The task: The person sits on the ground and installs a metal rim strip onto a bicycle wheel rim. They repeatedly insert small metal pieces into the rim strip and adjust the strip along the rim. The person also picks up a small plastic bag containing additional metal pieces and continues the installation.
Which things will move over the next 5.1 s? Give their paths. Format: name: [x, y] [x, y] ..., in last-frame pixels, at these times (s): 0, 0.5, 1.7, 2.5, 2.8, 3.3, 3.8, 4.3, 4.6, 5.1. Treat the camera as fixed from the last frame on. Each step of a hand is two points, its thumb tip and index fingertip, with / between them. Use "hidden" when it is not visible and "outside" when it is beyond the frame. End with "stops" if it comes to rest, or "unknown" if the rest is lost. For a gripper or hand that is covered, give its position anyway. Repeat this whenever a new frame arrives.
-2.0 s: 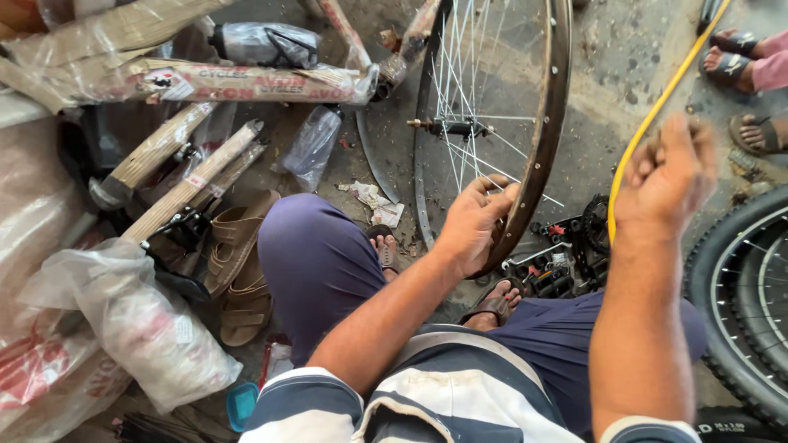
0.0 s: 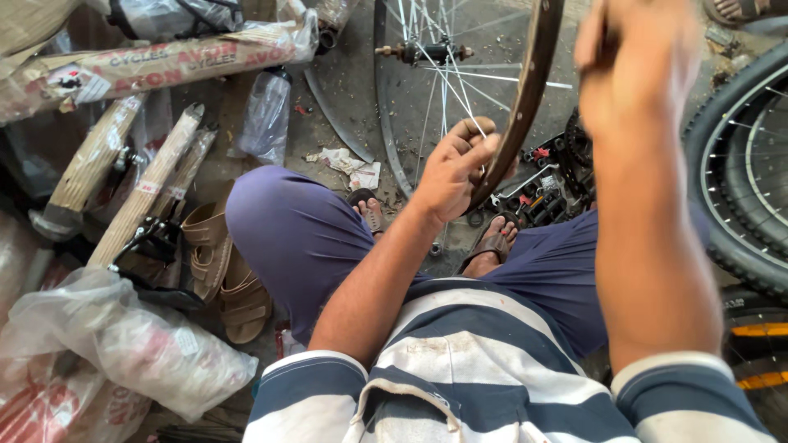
spoked bicycle wheel: [462, 59] [454, 59] [457, 51] [458, 39] [458, 41] [459, 43] [462, 46] [459, 52] [458, 53] [460, 46]
left hand: [490, 139]/[492, 129] [485, 127]/[487, 114] [485, 126]/[488, 108] [482, 134]/[479, 115] [487, 132]/[485, 114] [499, 134]/[496, 116] [502, 136]/[501, 118] [430, 56]/[437, 71] [436, 45]/[441, 57] [428, 89]/[412, 75]
right hand: outside [509, 159]/[515, 151] [527, 138]/[536, 141] [702, 100]/[697, 94] outside outside outside outside outside outside

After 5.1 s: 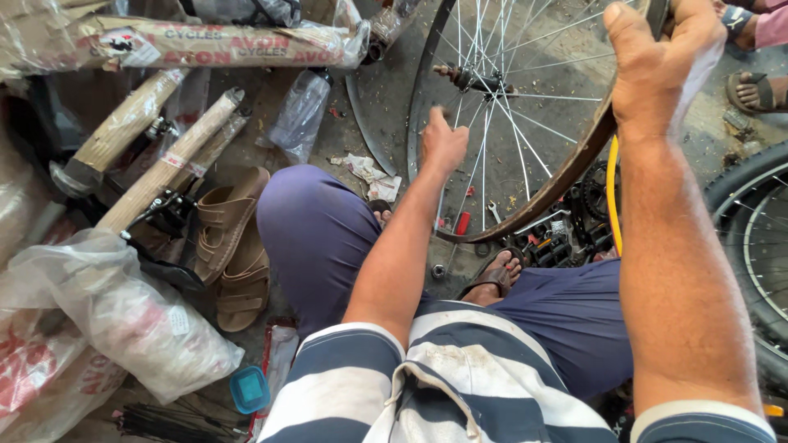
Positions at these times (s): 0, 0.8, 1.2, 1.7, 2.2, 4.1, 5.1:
left hand: [465, 116]/[451, 100] [458, 108]/[452, 94] [457, 104]/[451, 97] [446, 104]/[452, 117] [446, 101]/[446, 110] [450, 97]/[446, 95] [506, 189]/[509, 183]

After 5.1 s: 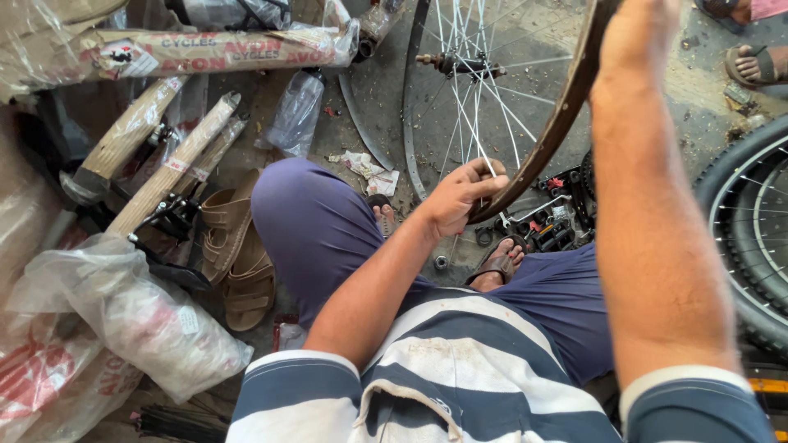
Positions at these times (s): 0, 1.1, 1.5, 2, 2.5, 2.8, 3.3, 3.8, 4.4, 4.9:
left hand: [500, 177]/[503, 172] [514, 139]/[511, 130] [515, 142]/[513, 131] [512, 143]/[512, 127] [512, 138]/[508, 123] [509, 135]/[505, 119] [510, 136]/[505, 121] [516, 137]/[507, 123] [518, 142]/[511, 126] [481, 130]/[466, 128]
right hand: outside [552, 192]/[549, 187] [536, 167]/[544, 155] [532, 158]/[560, 147] [511, 234]/[503, 223] [506, 227]/[501, 222] [592, 120]/[596, 128] [583, 10]/[598, 19] [591, 15]/[598, 26] outside

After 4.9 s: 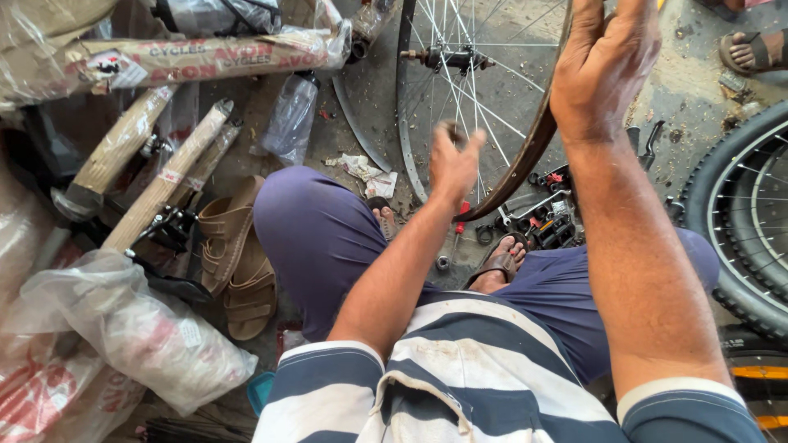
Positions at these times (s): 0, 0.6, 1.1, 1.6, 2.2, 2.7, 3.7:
left hand: [476, 127]/[461, 125] [511, 148]/[510, 139] [512, 143]/[511, 128] [509, 147]/[510, 129] [499, 141]/[502, 117] [510, 134]/[509, 114] [520, 147]/[516, 126]
right hand: outside [633, 45]/[638, 48] [534, 177]/[540, 168] [521, 163]/[557, 152] [508, 231]/[499, 222] [534, 202]/[525, 202] outside

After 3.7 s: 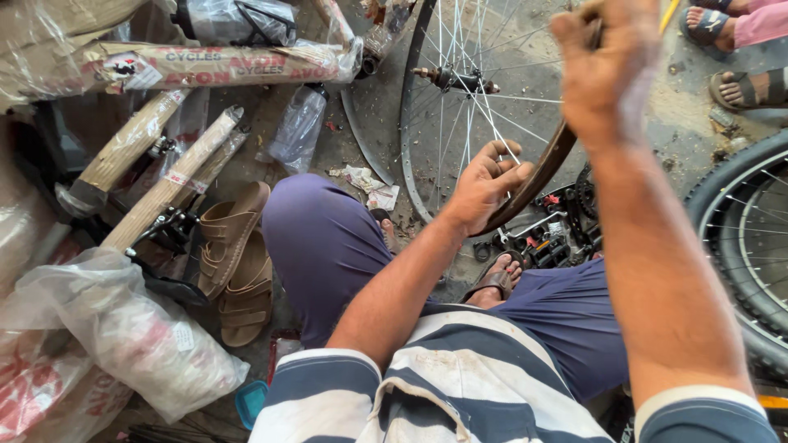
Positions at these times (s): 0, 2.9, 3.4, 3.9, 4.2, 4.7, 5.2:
left hand: [521, 168]/[518, 148] [430, 110]/[425, 105] [473, 174]/[466, 173] [489, 172]/[495, 167] [517, 143]/[519, 140] stops

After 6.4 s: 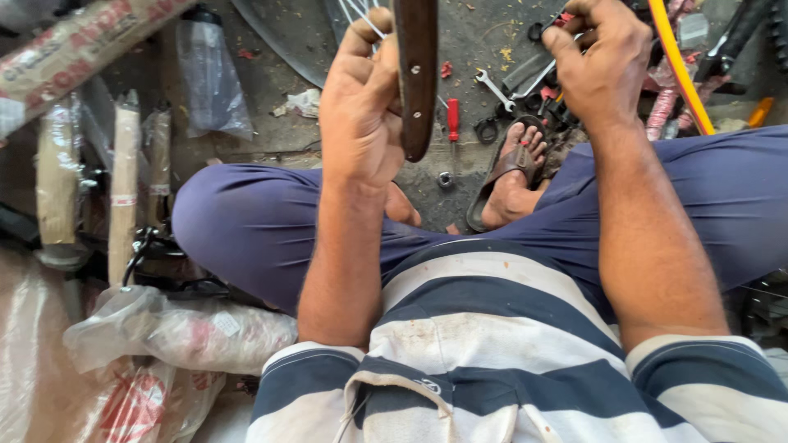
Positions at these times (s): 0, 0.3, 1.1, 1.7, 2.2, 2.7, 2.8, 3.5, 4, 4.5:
spoked bicycle wheel: [400, 31] [399, 30] [410, 2] [486, 2] [486, 12] outside outside outside outside [503, 3]
left hand: [391, 46]/[387, 14] [392, 55]/[389, 23] [421, 63]/[410, 28] [538, 135]/[523, 109] [622, 125]/[589, 113] [644, 87]/[655, 66] [653, 93]/[667, 73] [682, 88]/[699, 68] [306, 59]/[277, 37] [332, 146]/[327, 141]
right hand: [557, 38]/[571, 17] [595, 40]/[610, 22] [612, 11]/outside [622, 66]/[626, 43] [709, 103]/[713, 114] [649, 147]/[641, 131] [650, 142]/[644, 127] [677, 138]/[672, 132] [718, 147]/[727, 134] [666, 148]/[687, 132]

